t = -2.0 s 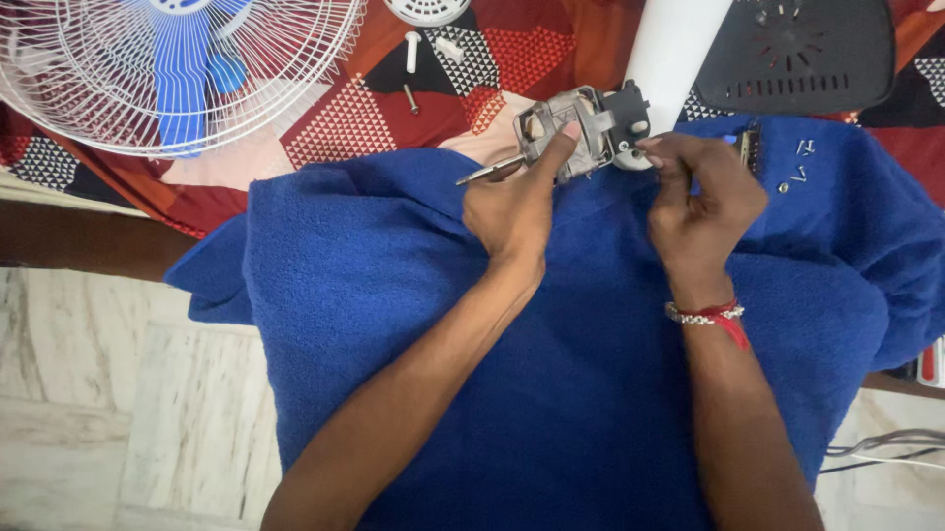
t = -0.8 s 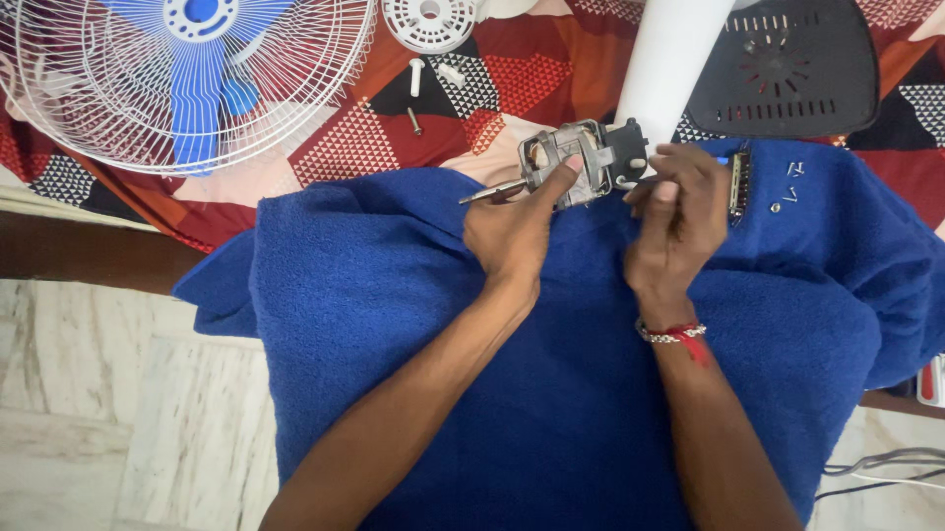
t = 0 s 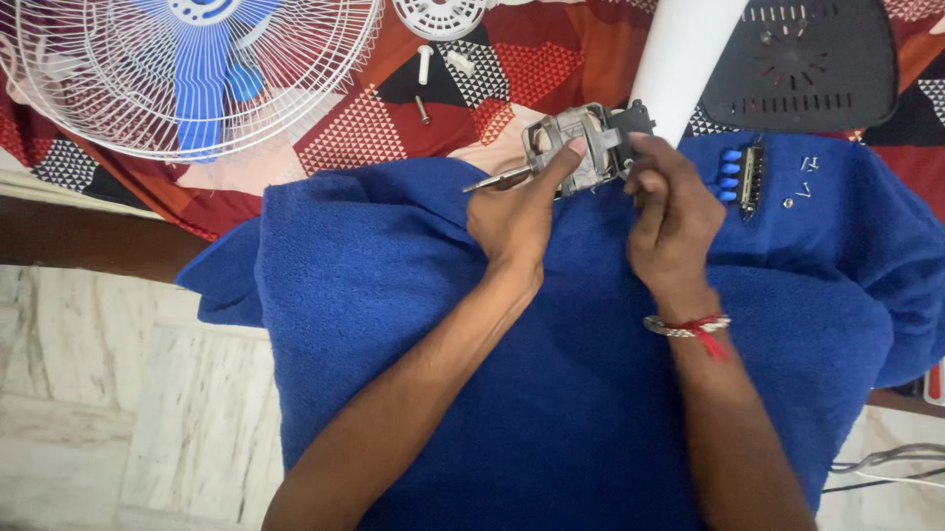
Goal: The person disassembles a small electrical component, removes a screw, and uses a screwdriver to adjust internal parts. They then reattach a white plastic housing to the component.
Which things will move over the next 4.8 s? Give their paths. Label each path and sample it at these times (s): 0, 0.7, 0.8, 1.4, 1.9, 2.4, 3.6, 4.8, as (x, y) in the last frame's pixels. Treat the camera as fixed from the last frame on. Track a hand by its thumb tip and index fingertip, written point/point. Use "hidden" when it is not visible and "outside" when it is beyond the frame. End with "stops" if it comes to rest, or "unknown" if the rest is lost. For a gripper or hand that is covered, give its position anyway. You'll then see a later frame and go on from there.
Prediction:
right hand: (652, 164)/(642, 137) (646, 156)/(661, 134) (638, 160)/(649, 141) (672, 155)/(653, 149) (661, 157)/(655, 141) (680, 154)/(671, 124) (653, 164)/(686, 138) (687, 152)/(683, 134)

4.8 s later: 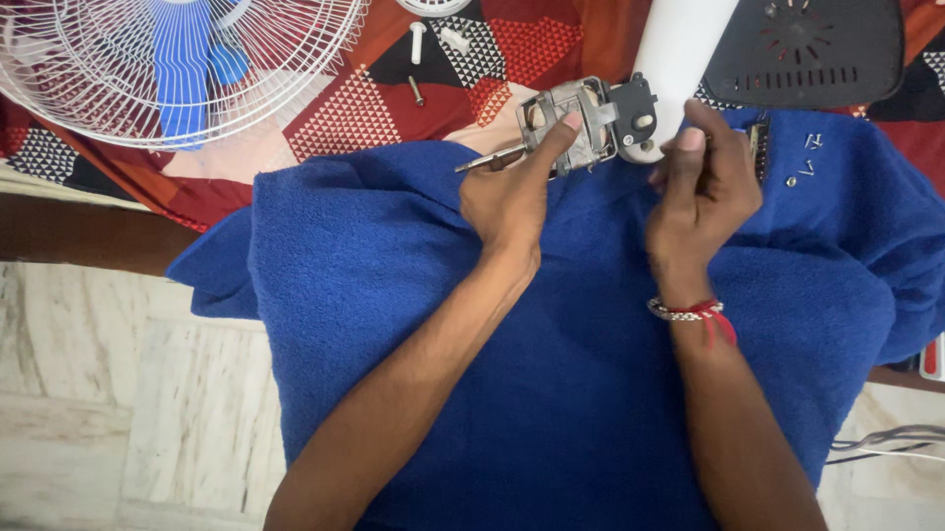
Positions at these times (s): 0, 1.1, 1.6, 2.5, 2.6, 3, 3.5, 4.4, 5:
black plastic gearbox cover: (633, 111) (628, 106) (630, 103) (633, 150) (618, 158) stops
left hand: (573, 120)/(555, 138) (568, 120)/(551, 136) (570, 118)/(551, 135) (564, 117)/(544, 137) (564, 116)/(545, 134) (561, 114)/(544, 133) (563, 110)/(542, 121) (559, 125)/(556, 136) (564, 125)/(566, 146)
right hand: (691, 130)/(686, 111) (615, 144)/(639, 138) (628, 145)/(633, 127) (633, 179)/(640, 173) (630, 185)/(638, 180) (626, 236)/(621, 220) (655, 175)/(664, 168) (559, 175)/(532, 174) (551, 205)/(528, 183)

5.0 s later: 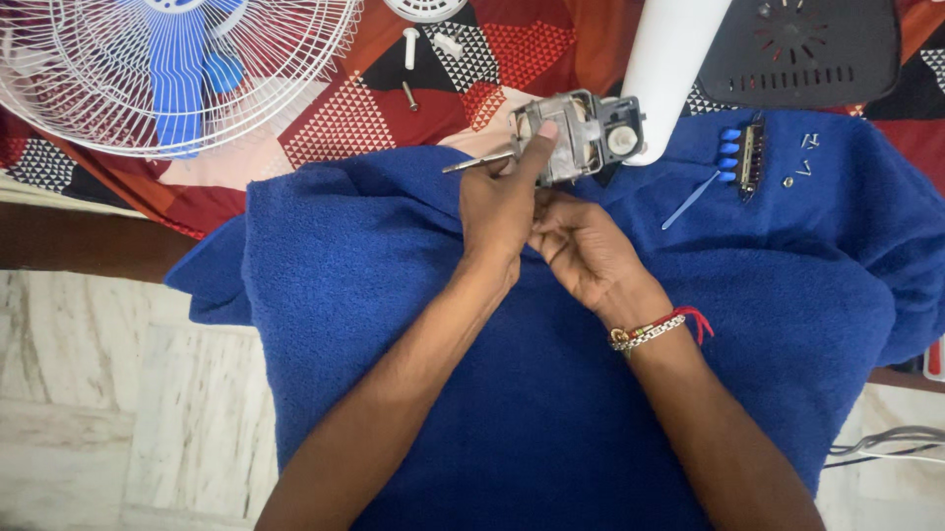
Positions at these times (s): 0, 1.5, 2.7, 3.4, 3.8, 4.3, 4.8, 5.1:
black plastic gearbox cover: (605, 174) (633, 145) (617, 123) stops
left hand: (549, 138)/(552, 158) (550, 135)/(541, 162) (543, 133)/(533, 152) stops
right hand: (540, 216)/(517, 195) (621, 136)/(636, 154) (611, 163)/(640, 111) (687, 163)/(701, 132) (681, 141)/(679, 159) (636, 157)/(641, 141) (638, 166)/(640, 148) (630, 161)/(636, 158)

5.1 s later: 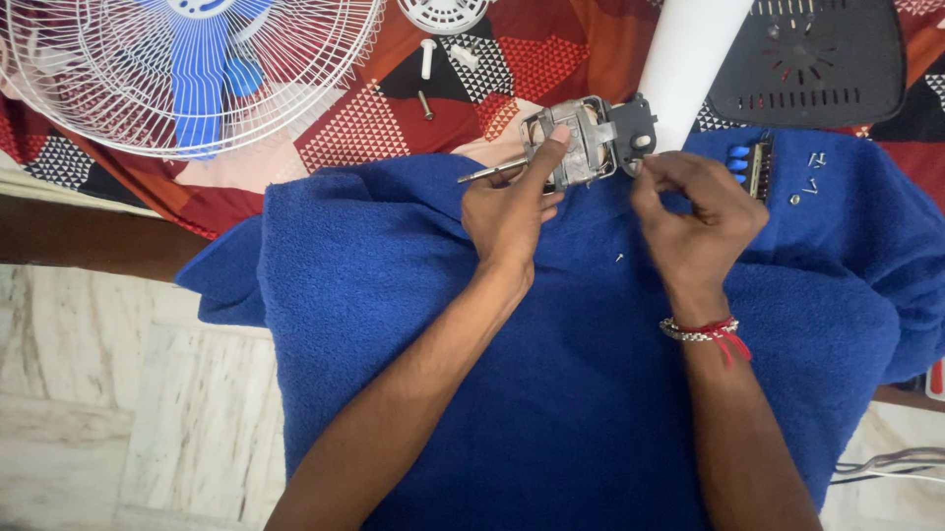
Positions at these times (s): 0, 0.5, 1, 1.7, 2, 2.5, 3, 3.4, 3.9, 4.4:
black plastic gearbox cover: (633, 130) (635, 148) (632, 150) (633, 151) (634, 150) (632, 150) (628, 150) (633, 139) (624, 143) (627, 156)
left hand: (559, 135)/(548, 157) (561, 149)/(549, 163) (561, 147)/(543, 165) (561, 146)/(550, 165) (563, 147)/(550, 164) (560, 146)/(549, 165) (553, 142)/(520, 168) (587, 174)/(495, 155) (605, 160)/(537, 147) (614, 165)/(532, 150)
right hand: (648, 168)/(655, 165) (674, 114)/(679, 109) (661, 129)/(665, 119) (666, 132)/(665, 124) (661, 132)/(659, 122) (658, 127)/(659, 116) (651, 117)/(651, 112) (662, 107)/(662, 107) (653, 112)/(653, 116) (664, 129)/(664, 130)

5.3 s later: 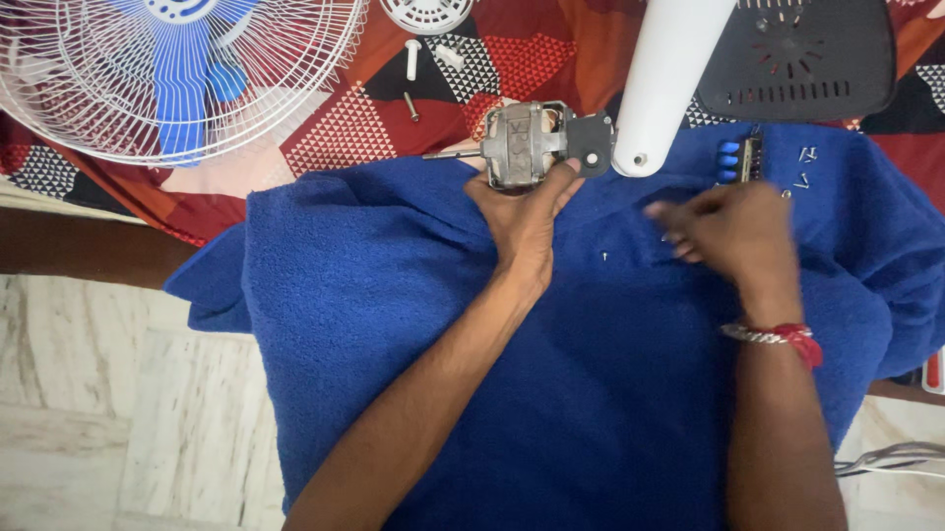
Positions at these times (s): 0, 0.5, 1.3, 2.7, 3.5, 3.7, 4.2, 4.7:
metal fan motor: (524, 145) (538, 149) (541, 154) stops
thin blue screwdriver: hidden (700, 173) (648, 137) (643, 139) (651, 139) (645, 138) (651, 143) (653, 147)
black plastic gearbox cover: (589, 145) (602, 149) (603, 155) stops
left hand: (574, 161)/(511, 157) (584, 167)/(517, 156) (585, 172)/(516, 162) stops
right hand: (653, 213)/(676, 234) (686, 173)/(700, 170) (636, 142)/(642, 133) (626, 143)/(638, 129) (630, 140)/(642, 127) (626, 144)/(639, 127) (631, 141)/(644, 135) (638, 152)/(640, 132)

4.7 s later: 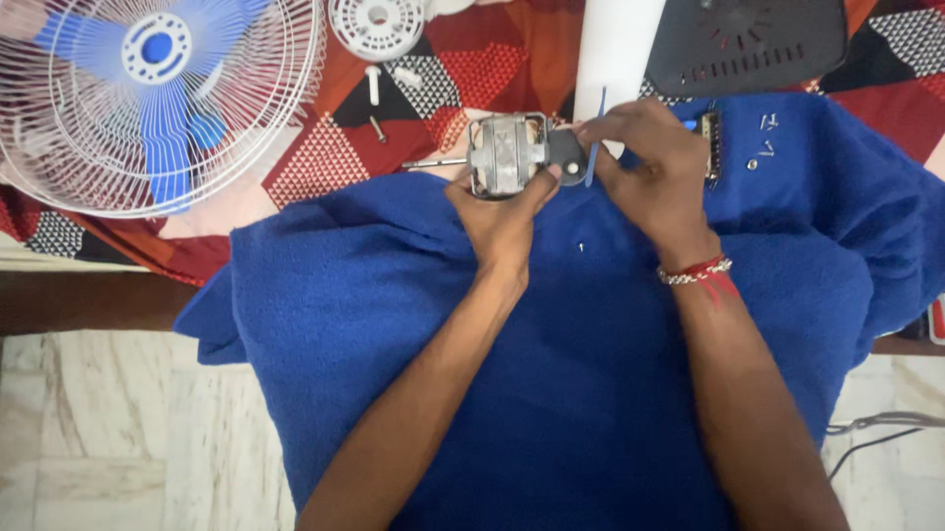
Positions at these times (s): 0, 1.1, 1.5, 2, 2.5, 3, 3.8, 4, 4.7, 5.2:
thin blue screwdriver: (595, 139) (623, 135) (659, 111) (629, 117) (629, 111) (629, 124) (632, 127) (629, 127) (616, 125) (606, 124)
right hand: (592, 145)/(588, 126) (607, 125)/(620, 113) (679, 96)/(648, 93) (617, 119)/(605, 111) (614, 110)/(617, 105) (616, 116)/(641, 101) (620, 112)/(637, 111) (612, 125)/(616, 124) (604, 126)/(644, 75) (617, 117)/(609, 90)

